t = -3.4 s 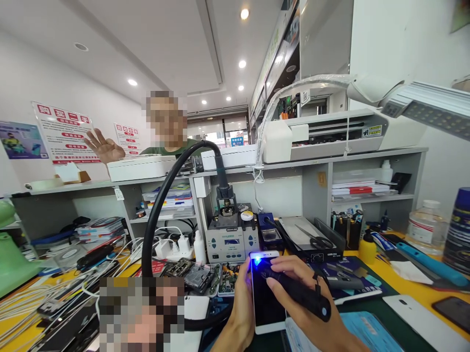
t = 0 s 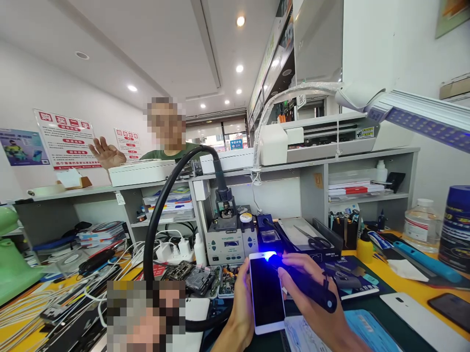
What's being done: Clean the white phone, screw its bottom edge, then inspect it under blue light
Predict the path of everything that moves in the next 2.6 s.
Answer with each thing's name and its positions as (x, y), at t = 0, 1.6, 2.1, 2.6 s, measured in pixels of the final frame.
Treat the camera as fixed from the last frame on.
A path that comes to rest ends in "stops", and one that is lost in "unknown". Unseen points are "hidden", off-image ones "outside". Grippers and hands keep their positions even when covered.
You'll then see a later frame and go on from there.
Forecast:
black UV flashlight: (305, 285) hidden hidden (292, 295)

